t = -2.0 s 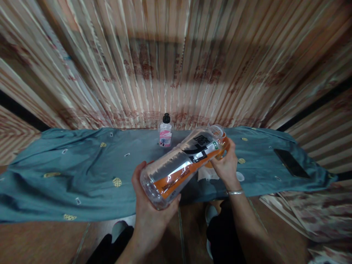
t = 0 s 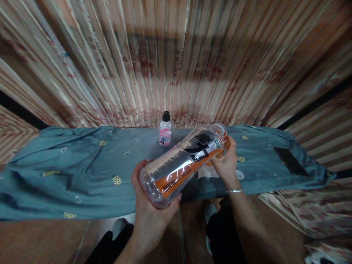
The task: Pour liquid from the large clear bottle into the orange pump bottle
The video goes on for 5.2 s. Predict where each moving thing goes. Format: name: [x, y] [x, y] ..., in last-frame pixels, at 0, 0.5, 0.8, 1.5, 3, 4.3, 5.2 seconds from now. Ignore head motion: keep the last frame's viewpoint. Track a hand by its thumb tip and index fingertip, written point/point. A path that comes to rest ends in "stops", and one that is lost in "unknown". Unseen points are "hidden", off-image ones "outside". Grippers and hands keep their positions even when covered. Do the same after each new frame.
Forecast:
left hand: [179, 189]/[147, 162] [180, 189]/[146, 162] [179, 190]/[145, 162] [177, 189]/[143, 161] [178, 188]/[143, 160] [178, 188]/[143, 160] [175, 187]/[139, 154]

